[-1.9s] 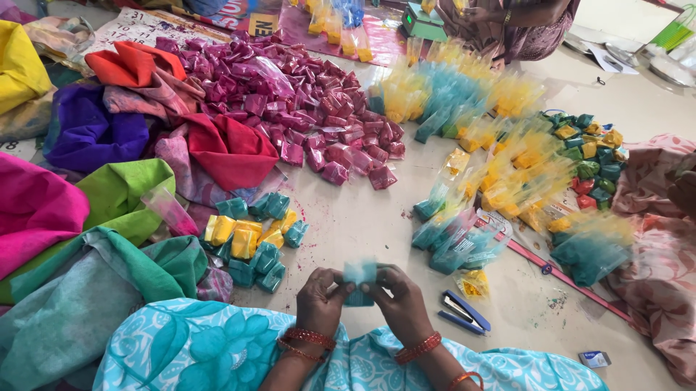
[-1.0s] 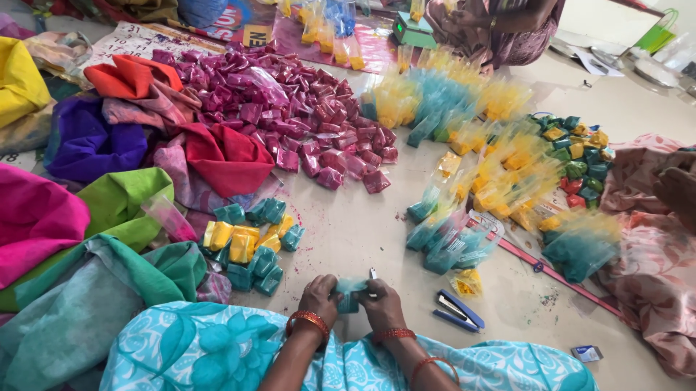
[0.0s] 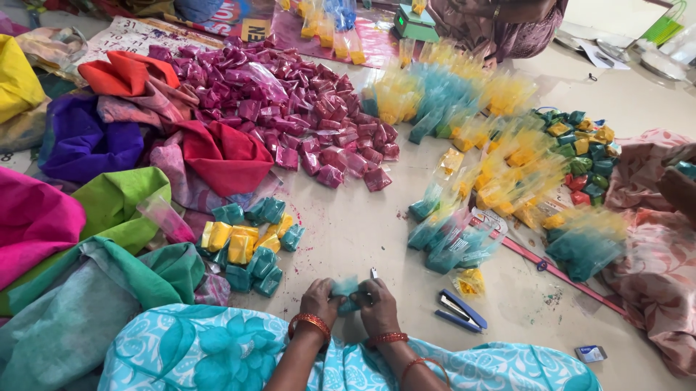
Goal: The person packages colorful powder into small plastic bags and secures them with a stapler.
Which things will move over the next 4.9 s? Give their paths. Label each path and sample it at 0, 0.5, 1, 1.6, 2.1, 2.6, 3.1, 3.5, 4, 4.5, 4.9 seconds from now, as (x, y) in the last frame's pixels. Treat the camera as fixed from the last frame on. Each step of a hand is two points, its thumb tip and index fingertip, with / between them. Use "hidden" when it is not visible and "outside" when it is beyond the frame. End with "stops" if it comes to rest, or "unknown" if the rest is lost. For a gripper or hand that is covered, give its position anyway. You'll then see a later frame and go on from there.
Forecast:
teal powder packet: (346, 295) (347, 296) (353, 293) (348, 296) (352, 299) (352, 299) (354, 300) (353, 300) (355, 304) (355, 310) (351, 306)
left hand: (342, 297)/(333, 289) (339, 300)/(334, 290) (336, 297)/(336, 290) (340, 299)/(333, 290) (337, 302)/(336, 292) (337, 300)/(338, 293) (338, 302)/(339, 295) (348, 297)/(340, 291) (344, 285)/(346, 288) stops

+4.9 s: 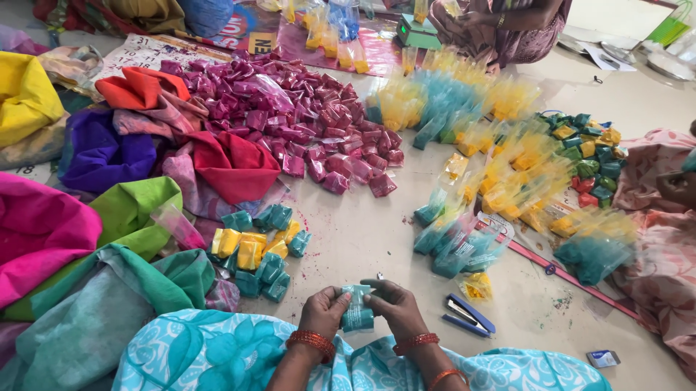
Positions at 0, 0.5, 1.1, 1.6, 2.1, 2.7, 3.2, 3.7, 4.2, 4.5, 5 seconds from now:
blue stapler: (469, 316) (469, 316) (469, 316) (469, 316) (469, 316) (469, 316) (441, 303) (421, 308) (379, 307) stops
left hand: (349, 294)/(354, 297) (344, 295)/(351, 293) (348, 299)/(351, 292) (346, 294)/(349, 295) (348, 303)/(348, 295) (344, 307)/(347, 303) (346, 310)/(347, 304) stops
right hand: (370, 296)/(364, 283) (375, 295)/(372, 293) (369, 302)/(366, 294) (368, 301)/(366, 294) (364, 308)/(361, 298) (361, 308)/(364, 305) (415, 308)/(428, 297) (400, 316)/(427, 304) (368, 315)/(366, 290) (363, 316)/(360, 285) (366, 314)/(363, 302)

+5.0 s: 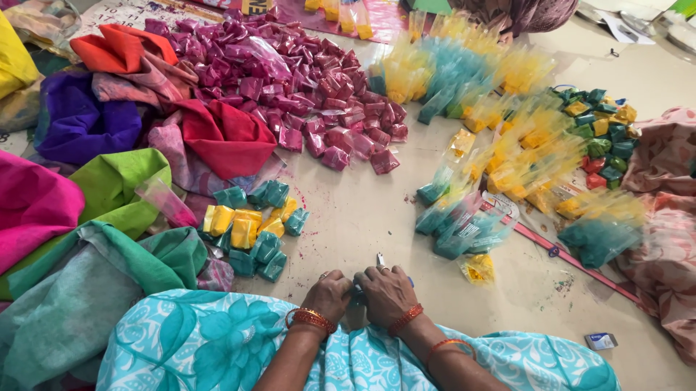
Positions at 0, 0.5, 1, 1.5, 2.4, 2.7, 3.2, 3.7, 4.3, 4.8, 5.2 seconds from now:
teal powder packet: (356, 295) (323, 242) (263, 205) stops
teal powder packet: (431, 219) (431, 219) (427, 217) (422, 220) (344, 281) (349, 278) (360, 288) (373, 297) (396, 305) (374, 284) (366, 288)
blue stapler: (381, 289) (426, 278) (465, 296) stops
left hand: (349, 294)/(351, 288) (313, 257)/(310, 246) (347, 303)/(347, 297) (344, 302)/(344, 296) (305, 252)/(317, 258) (327, 257)/(348, 260) (349, 269)/(358, 264) (364, 278)/(378, 271) (386, 298)/(396, 290) (367, 274)/(375, 269) (364, 275)/(368, 267)
right hand: (365, 298)/(363, 286) (397, 293)/(403, 266) (429, 222)/(443, 209) (431, 212)/(428, 208) (362, 276)/(359, 270) (382, 278)/(386, 263) (388, 271)/(387, 263) (394, 272)/(395, 267) (392, 273)/(394, 260) (406, 249)/(414, 236) (380, 279)/(387, 260)

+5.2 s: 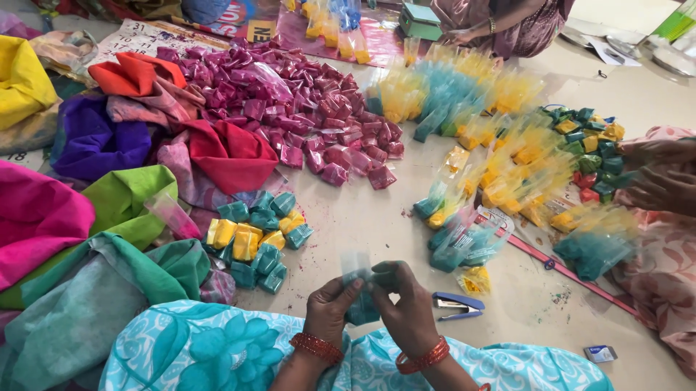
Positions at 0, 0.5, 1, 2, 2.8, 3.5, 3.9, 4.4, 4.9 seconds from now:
teal powder packet: (361, 296) (355, 296) (344, 285) (351, 288) (350, 291) (350, 294) stops
left hand: (358, 283)/(363, 276) (344, 279)/(356, 263) (335, 271)/(341, 267) (345, 286)/(339, 280) (339, 294)/(336, 288) (343, 293)/(337, 285) (343, 295)/(335, 287) stops
right hand: (374, 287)/(381, 268) (372, 288)/(374, 270) (350, 304)/(361, 289) (353, 289)/(362, 284) (357, 296)/(360, 288) (355, 295)/(358, 287) (354, 296)/(364, 291) stops

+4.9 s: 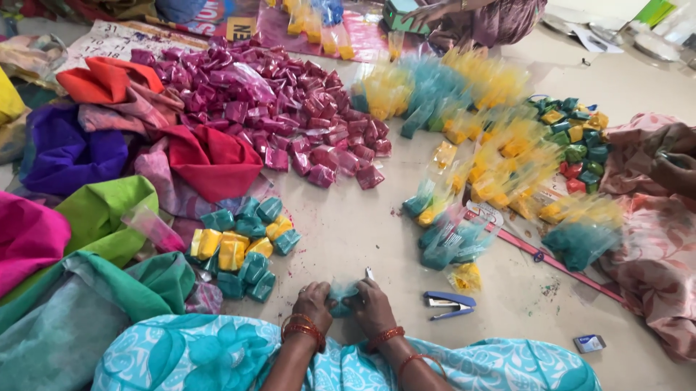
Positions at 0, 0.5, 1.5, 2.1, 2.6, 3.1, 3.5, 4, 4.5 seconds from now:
left hand: (332, 300)/(327, 294) (343, 294)/(335, 290) (341, 291)/(343, 291) (336, 287)/(333, 280) (327, 287)/(329, 279) (332, 290)/(327, 274) (331, 289)/(333, 282) (335, 292)/(337, 290) (336, 300)/(334, 292)
right hand: (347, 299)/(355, 292) (352, 293)/(357, 290) (357, 291)/(347, 284) (353, 290)/(351, 281) (358, 288)/(353, 283) (353, 289)/(350, 276) (353, 293)/(352, 285) (355, 298)/(344, 292) (347, 303)/(342, 296)

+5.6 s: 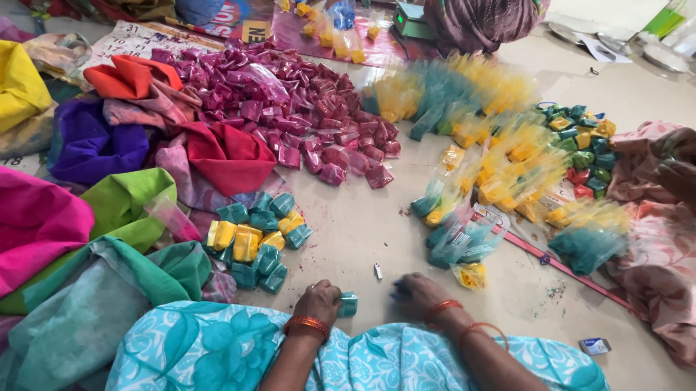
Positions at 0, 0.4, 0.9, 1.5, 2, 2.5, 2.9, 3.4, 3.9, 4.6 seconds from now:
teal powder packet: (346, 304) (352, 304) (352, 306) (245, 205) stops
teal powder packet: (444, 253) (444, 253) (444, 253) (440, 246) (358, 282) (350, 279) (350, 286) (355, 290) (366, 296) (385, 305)
blue stapler: (411, 291) (371, 293) (382, 297) (462, 289) (462, 289) (462, 289) (462, 289) hidden hidden hidden
left hand: (340, 303)/(340, 296) (340, 304)/(343, 303) (338, 302)/(344, 299) (327, 280)/(314, 255) (330, 321)/(324, 310) (338, 271)/(348, 260) (338, 269)/(353, 264) (343, 275)/(356, 268) (358, 280)/(373, 265) (381, 295)/(391, 287)
right hand: (398, 299)/(402, 287) (358, 313)/(356, 282) (362, 315)/(360, 300) (439, 251)/(454, 236) (377, 273)/(374, 272) (375, 251)/(373, 250) (377, 279)/(368, 269) (388, 287)/(375, 274) (394, 296)/(385, 286) (390, 281)/(387, 268)

